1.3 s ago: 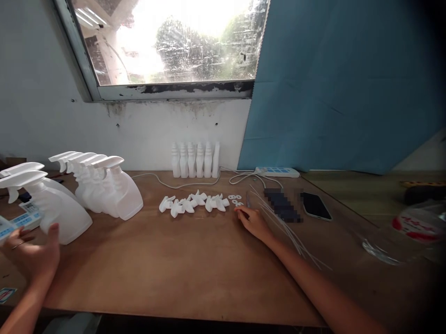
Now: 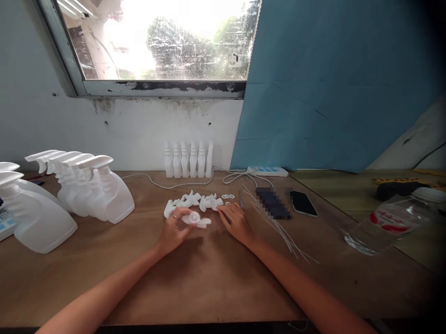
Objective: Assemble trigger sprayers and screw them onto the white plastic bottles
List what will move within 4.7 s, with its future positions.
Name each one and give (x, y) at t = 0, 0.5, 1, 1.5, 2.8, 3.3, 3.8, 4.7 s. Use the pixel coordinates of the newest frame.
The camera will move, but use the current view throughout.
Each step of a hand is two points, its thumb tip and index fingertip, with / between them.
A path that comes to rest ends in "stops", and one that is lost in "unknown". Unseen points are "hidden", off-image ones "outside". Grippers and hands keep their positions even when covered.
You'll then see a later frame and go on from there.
white trigger sprayer head: (197, 220) (203, 228) (204, 230) (206, 230) (208, 231) (207, 231) (205, 232) (203, 233)
thin translucent dip tube: hidden hidden hidden hidden (271, 220) (268, 211) (240, 208) (221, 186)
small white ring gasket: (217, 210) (204, 224) (204, 228) (206, 228) hidden hidden hidden hidden
left hand: (194, 223)/(191, 213) (206, 233)/(203, 224) (206, 235)/(207, 230) (206, 235)/(205, 227) (203, 238)/(206, 230) (204, 238)/(208, 226) (206, 238)/(209, 227) (207, 238)/(207, 231)
right hand: (221, 212)/(216, 211) (212, 232)/(203, 230) (211, 232)/(204, 229) (213, 232)/(205, 226) (259, 202)/(256, 204) (256, 200)/(255, 200) (212, 226)/(210, 228) (210, 222)/(209, 229)

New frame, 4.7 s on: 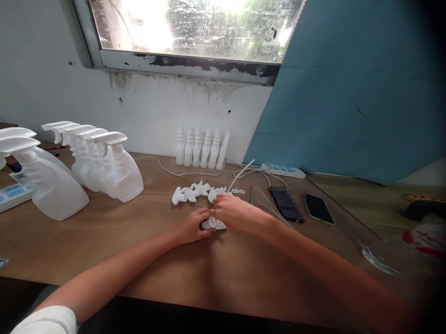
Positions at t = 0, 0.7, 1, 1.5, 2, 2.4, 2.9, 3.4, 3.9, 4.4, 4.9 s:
white plastic bottle: (180, 148) (180, 148) (180, 148) (180, 148) (180, 143) (190, 161) (186, 175) (211, 189) (222, 212) (226, 216) (226, 220)
white trigger sprayer head: (213, 224) (214, 219) (220, 199) (240, 200) (244, 196) (294, 185) (288, 186) (263, 178) (230, 160) (237, 167) (240, 170)
thin translucent dip tube: (237, 178) (235, 184) (199, 166) (225, 173) (230, 172) (246, 164) (240, 173) (219, 187) hidden hidden hidden
left hand: (215, 229)/(216, 222) (212, 222)/(213, 213) (217, 204)/(212, 197) (198, 162)/(197, 157) (182, 153)/(175, 147) (180, 172)/(179, 158) (175, 184)/(175, 171) (194, 199)/(198, 183) (216, 219)/(214, 203) (233, 165)/(231, 160) (235, 169)/(235, 165)
right hand: (220, 214)/(219, 220) (231, 200)/(225, 193) (243, 198)/(256, 179) (239, 201)/(237, 198) (244, 196)/(245, 193) (289, 190)/(288, 185) (286, 193)/(284, 187) (253, 186)/(265, 170) (236, 178)/(236, 158) (236, 186)/(230, 171) (225, 182)/(224, 175)

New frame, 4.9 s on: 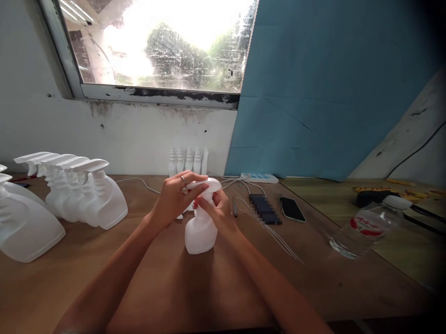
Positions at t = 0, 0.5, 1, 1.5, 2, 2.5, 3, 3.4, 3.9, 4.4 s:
white plastic bottle: (201, 230) (198, 229) (193, 230) (193, 232) (197, 232) (197, 233) (132, 241) (43, 227) stops
white trigger sprayer head: (208, 186) (205, 187) (201, 185) (202, 189) (198, 188) (198, 185) (116, 196) (13, 186) (9, 183) (9, 183)
small white ring gasket: (229, 213) (229, 213) (229, 213) (229, 213) (229, 213) (229, 213) (229, 213) (229, 213) (229, 213) (223, 221)
left hand: (206, 185)/(207, 181) (202, 185)/(204, 182) (200, 183)/(200, 181) (201, 186)/(200, 182) (201, 219)/(188, 192) (201, 223)/(183, 191) (125, 257)/(116, 236) (60, 241)/(33, 228) (112, 227)/(100, 214) (171, 218)/(172, 210)
right hand: (201, 196)/(201, 190) (198, 197)/(197, 189) (194, 197)/(196, 188) (200, 197)/(197, 194) (200, 199)/(197, 196) (200, 198)/(197, 195) (182, 219)/(179, 203) (247, 202)/(244, 201) (236, 211)/(232, 208) (225, 221)/(221, 222)

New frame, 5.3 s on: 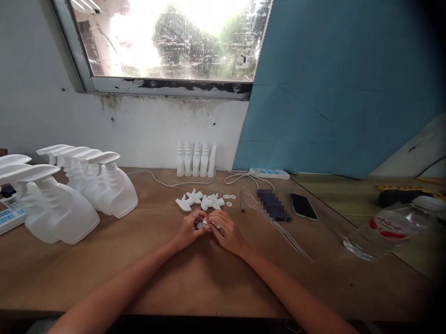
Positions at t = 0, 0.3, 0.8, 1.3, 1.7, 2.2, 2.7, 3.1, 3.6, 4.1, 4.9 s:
thin translucent dip tube: hidden hidden hidden hidden hidden hidden (269, 219) (262, 222) (244, 198) (236, 207) (230, 192)
right hand: (212, 226)/(207, 227) (213, 228)/(207, 225) (211, 227)/(205, 224) (210, 226)/(204, 226) (225, 219)/(218, 212) (260, 212)/(259, 212) (259, 205)/(256, 203) (253, 201)/(251, 192) (214, 215)/(211, 219) (211, 218)/(209, 222) (207, 218)/(207, 221)

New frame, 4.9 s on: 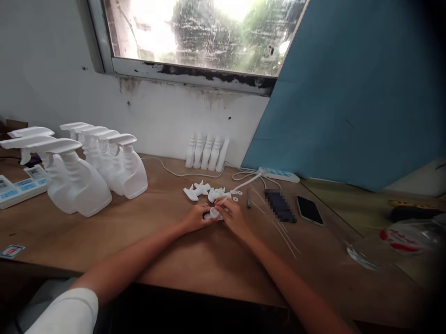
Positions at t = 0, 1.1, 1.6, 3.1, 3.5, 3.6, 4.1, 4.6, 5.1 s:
white plastic bottle: (190, 152) (190, 152) (189, 150) (184, 181) (200, 196) (200, 194) (216, 205) (209, 211) (213, 211)
white trigger sprayer head: (213, 214) (241, 196) (269, 184) (279, 185) (237, 198) (239, 197) (238, 166) (221, 169) (217, 171)
thin translucent dip tube: (241, 186) (233, 162) (234, 166) (236, 179) hidden hidden hidden hidden hidden
left hand: (217, 221)/(217, 218) (201, 168)/(199, 167) (189, 163)/(185, 156) (177, 190)/(177, 179) (186, 202)/(194, 190) (185, 202)/(194, 189) (203, 208)/(206, 201) (220, 165)/(219, 157) (215, 166)/(211, 165)
right hand: (216, 207)/(216, 210) (239, 195)/(240, 195) (268, 185)/(268, 185) (278, 188)/(278, 184) (234, 201)/(234, 191) (233, 202)/(234, 193) (239, 175)/(233, 173) (217, 185)/(211, 185) (213, 182)/(213, 169)

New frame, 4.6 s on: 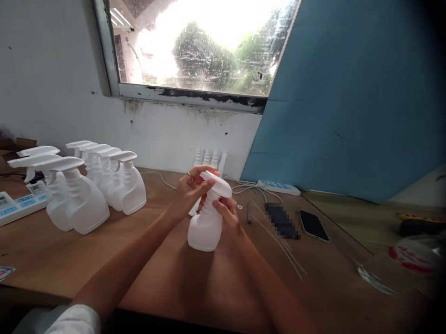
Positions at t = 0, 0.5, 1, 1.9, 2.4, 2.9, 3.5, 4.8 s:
white plastic bottle: (206, 226) (209, 227) (209, 229) (201, 238) (109, 214) (98, 212) stops
white trigger sprayer head: (217, 184) (213, 185) (213, 186) (203, 194) (88, 173) (78, 173) stops
white trigger sprayer head: (191, 208) (191, 208) (191, 208) (191, 208) (191, 208) (191, 208) (194, 212) (209, 231)
small white ring gasket: (236, 213) (236, 213) (236, 213) (236, 213) (236, 213) (236, 213) (224, 226) (212, 227)
left hand: (214, 180)/(214, 172) (210, 181)/(206, 179) (207, 182)/(203, 181) (198, 248)/(195, 226) (113, 224)/(101, 213) unknown
right hand: (213, 199)/(208, 199) (208, 197)/(209, 183) (212, 199)/(210, 184) (191, 213)/(188, 209) (244, 208)/(240, 207) (246, 215)/(241, 209) (225, 222)/(223, 227) (222, 235)/(211, 232)

